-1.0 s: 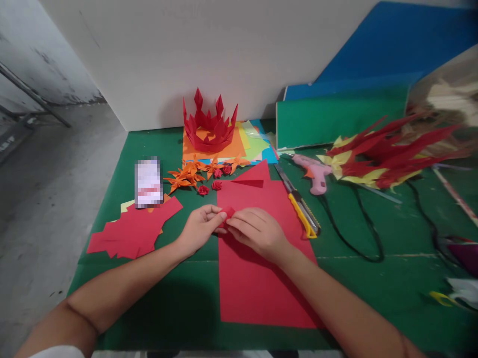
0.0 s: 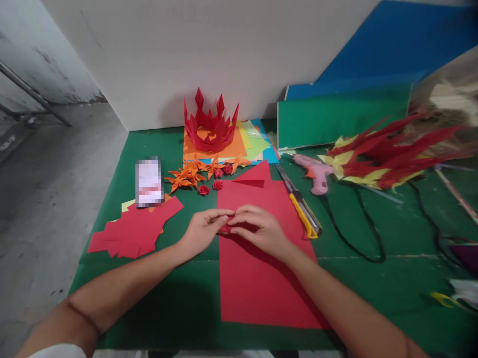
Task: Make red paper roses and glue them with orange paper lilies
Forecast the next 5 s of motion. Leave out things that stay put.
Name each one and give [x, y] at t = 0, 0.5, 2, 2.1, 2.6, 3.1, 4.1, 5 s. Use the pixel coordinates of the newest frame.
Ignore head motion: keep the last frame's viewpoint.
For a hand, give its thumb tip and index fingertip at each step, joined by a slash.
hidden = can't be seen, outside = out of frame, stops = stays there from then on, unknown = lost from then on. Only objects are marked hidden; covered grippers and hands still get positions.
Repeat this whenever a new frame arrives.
left hand: [233, 216]/[234, 216] [230, 215]/[233, 214] [228, 220]/[225, 206] [228, 220]/[225, 206] [234, 220]/[220, 208] [234, 219]/[221, 219] [232, 213]/[225, 211] [227, 214]/[231, 207]
right hand: [232, 226]/[230, 225] [235, 221]/[234, 223] [233, 218]/[236, 207] [234, 218]/[236, 209] [238, 218]/[239, 209] [239, 219]/[245, 210] [232, 223]/[232, 217] [237, 218]/[233, 212]

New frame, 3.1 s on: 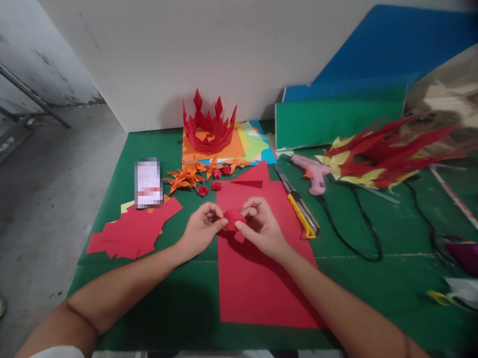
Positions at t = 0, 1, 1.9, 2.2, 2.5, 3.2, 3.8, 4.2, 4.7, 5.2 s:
left hand: [233, 220]/[220, 219] [230, 213]/[223, 212] [225, 214]/[229, 207] [229, 218]/[230, 209] [232, 224]/[233, 209] [230, 220]/[231, 215] [233, 223]/[232, 217] [233, 222]/[232, 217] [233, 222]/[232, 217] [230, 214]/[216, 205]
right hand: [238, 220]/[244, 211] [230, 224]/[230, 218] [236, 218]/[231, 213] [232, 220]/[231, 212] [238, 219]/[234, 214] [235, 218]/[237, 220] [233, 218]/[238, 220] stops

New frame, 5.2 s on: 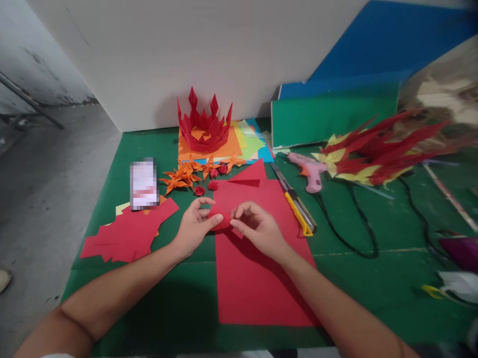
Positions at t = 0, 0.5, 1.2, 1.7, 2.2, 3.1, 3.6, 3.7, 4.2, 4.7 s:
left hand: [227, 214]/[213, 205] [230, 226]/[218, 209] [228, 217]/[227, 217] [227, 229]/[229, 213] [231, 230]/[231, 214] [231, 228]/[231, 218] [229, 223]/[230, 219] [230, 221]/[228, 219] [234, 225]/[230, 223] [228, 212]/[221, 218]
right hand: [232, 219]/[238, 219] [231, 220]/[232, 217] [237, 214]/[229, 216] [233, 220]/[224, 219] [232, 220]/[229, 221] [231, 220]/[232, 223] [231, 219]/[234, 221] [231, 218]/[235, 214] [232, 219]/[235, 215] [234, 218]/[227, 219]

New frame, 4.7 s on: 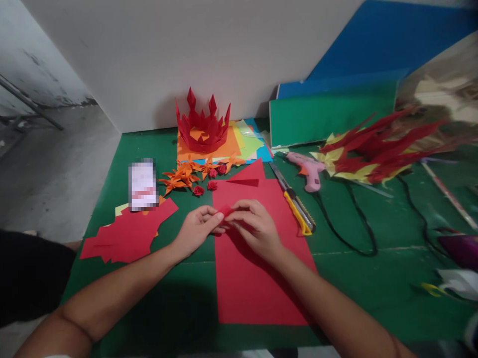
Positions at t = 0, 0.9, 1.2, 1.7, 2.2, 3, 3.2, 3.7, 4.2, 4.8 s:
small folded red paper: [225, 215] [225, 218] [225, 217] [226, 219] [228, 222] [227, 224] [225, 224] [218, 224] [224, 218] [224, 220]
left hand: [227, 212]/[219, 218] [227, 216]/[224, 221] [230, 218]/[226, 220] [231, 220]/[224, 222] [226, 221]/[218, 210] [223, 221]/[216, 224] [220, 222]/[221, 220] [219, 227]/[217, 221] [229, 225]/[221, 217] [228, 222]/[219, 217]
right hand: [233, 218]/[226, 219] [230, 217]/[230, 220] [230, 217]/[232, 222] [229, 218]/[234, 212] [231, 221]/[238, 216] [230, 228]/[232, 224] [226, 233]/[229, 222] [224, 232]/[222, 222] [227, 224]/[227, 216] [227, 226]/[225, 216]

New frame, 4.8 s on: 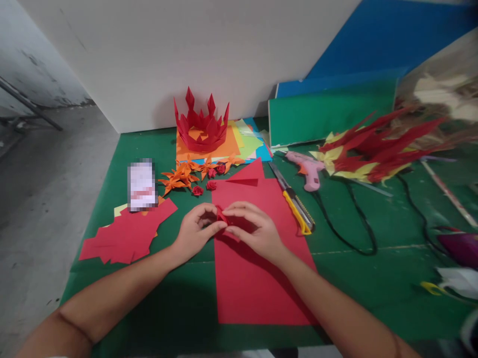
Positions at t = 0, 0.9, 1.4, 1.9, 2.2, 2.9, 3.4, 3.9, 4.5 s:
left hand: [227, 222]/[219, 217] [218, 217]/[219, 214] [223, 221]/[220, 222] [225, 222]/[223, 218] [223, 220]/[221, 225] [220, 218]/[221, 224] [226, 216]/[224, 212] [223, 212]/[223, 210] [226, 218]/[226, 214]
right hand: [226, 226]/[224, 215] [232, 222]/[224, 215] [229, 219]/[230, 220] [227, 221]/[234, 222] [225, 223]/[233, 228] [225, 221]/[232, 222] [231, 215]/[227, 217] [228, 223]/[224, 219] [228, 219]/[229, 223]

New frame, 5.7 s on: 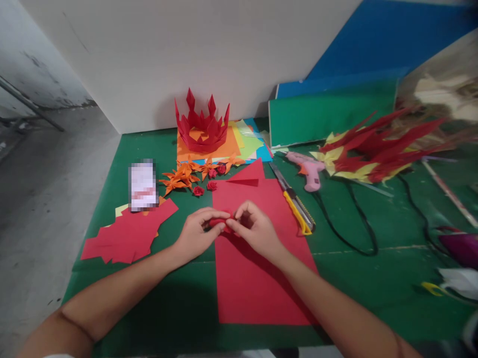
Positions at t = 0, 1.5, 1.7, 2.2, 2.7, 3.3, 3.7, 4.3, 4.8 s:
left hand: [225, 224]/[231, 217] [224, 223]/[219, 208] [222, 221]/[219, 210] [224, 217]/[216, 214] [224, 217]/[225, 215] [226, 219]/[226, 215] [228, 223]/[213, 210] [226, 223]/[212, 210] [227, 228]/[215, 213]
right hand: [228, 219]/[239, 219] [229, 218]/[234, 215] [230, 219]/[233, 213] [231, 218]/[229, 217] [230, 219]/[227, 223] [229, 222]/[225, 226] [229, 220]/[236, 217] [229, 219]/[232, 221] [229, 218]/[230, 225]

